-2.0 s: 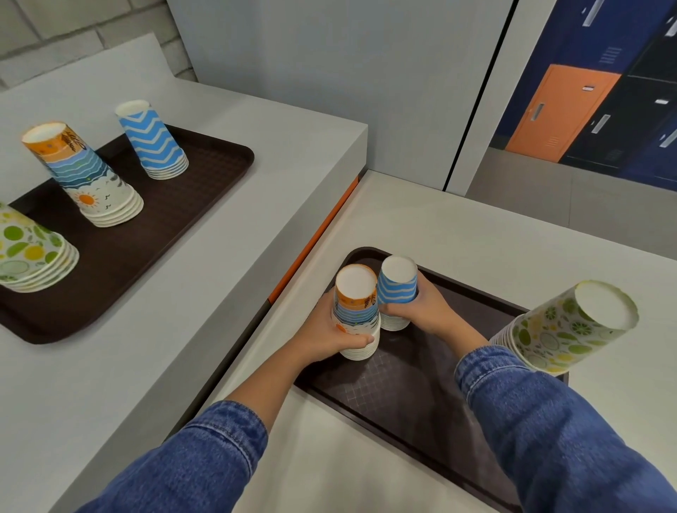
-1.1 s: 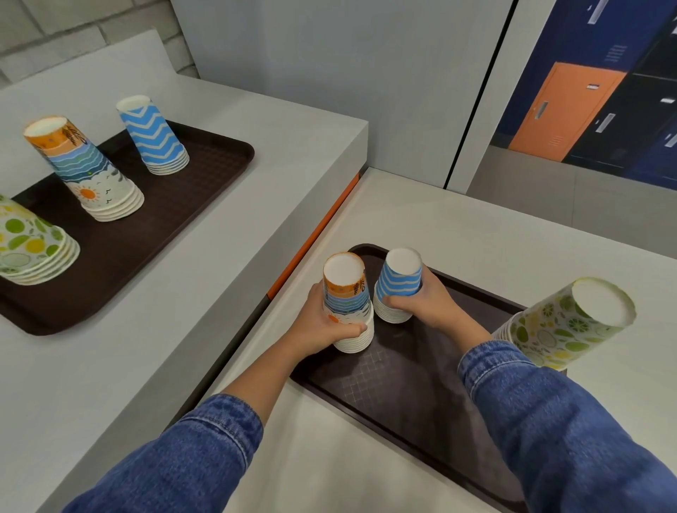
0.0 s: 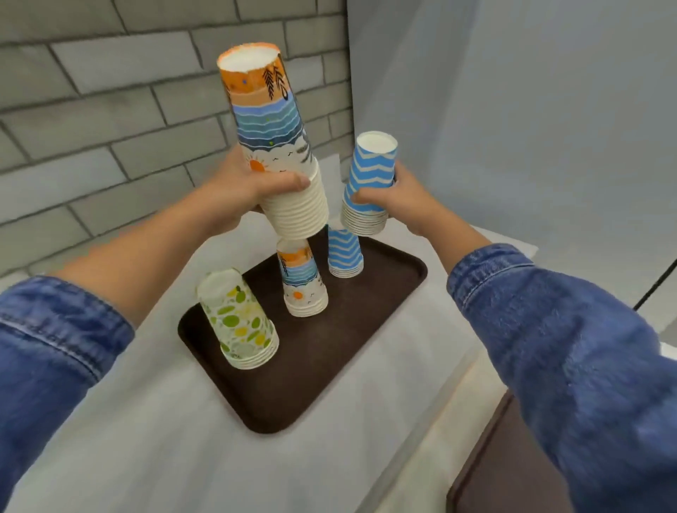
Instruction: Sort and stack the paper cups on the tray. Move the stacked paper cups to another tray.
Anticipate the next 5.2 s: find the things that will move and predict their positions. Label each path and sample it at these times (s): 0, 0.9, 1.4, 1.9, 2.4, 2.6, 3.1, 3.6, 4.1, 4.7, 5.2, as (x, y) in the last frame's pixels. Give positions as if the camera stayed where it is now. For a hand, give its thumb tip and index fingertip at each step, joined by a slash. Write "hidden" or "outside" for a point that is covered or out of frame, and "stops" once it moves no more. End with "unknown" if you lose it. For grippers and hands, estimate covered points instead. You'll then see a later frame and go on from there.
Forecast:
stack of orange and blue beach-print paper cups: (274, 143) (289, 209) (296, 243) (295, 241) (298, 247) stops
stack of blue zigzag paper cups: (369, 183) (337, 211) (339, 231) stops
stack of green citrus-print paper cups: (660, 383) (660, 383) (660, 383) (660, 383) (660, 383) (660, 383) (660, 383) outside outside outside outside
left hand: (312, 184)/(304, 149) (302, 237)/(310, 211) (301, 270)/(317, 245) (289, 256)/(306, 226) (406, 199)/(399, 173) (599, 369)/(601, 353) outside outside outside outside (529, 481)/(496, 448)
right hand: (353, 199)/(361, 171) (327, 223)/(324, 204) (332, 244)/(327, 228) (335, 247)/(343, 214) (510, 244)/(514, 224) outside outside outside outside outside outside

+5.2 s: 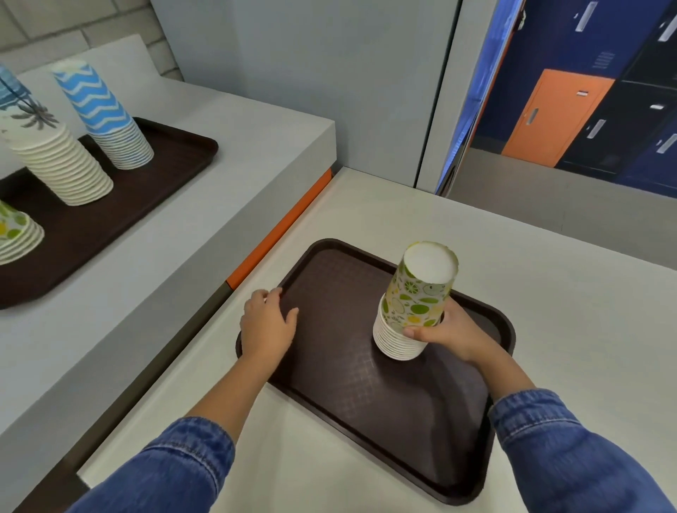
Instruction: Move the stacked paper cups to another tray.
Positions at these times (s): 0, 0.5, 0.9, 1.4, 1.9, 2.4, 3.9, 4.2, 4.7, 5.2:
stack of orange and blue beach-print paper cups: (37, 132) (37, 132) (37, 132) (37, 132) (37, 132) (37, 132) (37, 132) (37, 132) outside outside
stack of blue zigzag paper cups: (103, 113) (103, 113) (103, 113) (103, 113) (103, 113) (103, 113) (103, 113) (103, 113) (110, 109) (116, 108)
stack of green citrus-print paper cups: (415, 300) (392, 310) (390, 307) (157, 142) outside outside outside outside stops
left hand: (296, 304)/(279, 289) (243, 344)/(242, 330) (253, 334)/(240, 317) outside outside outside outside outside outside outside
right hand: (403, 337)/(401, 297) (375, 347)/(380, 305) (372, 347)/(377, 300) (116, 204)/(136, 153) outside outside outside (63, 41)/(79, 45) (78, 88)/(82, 52) (86, 88)/(91, 51)

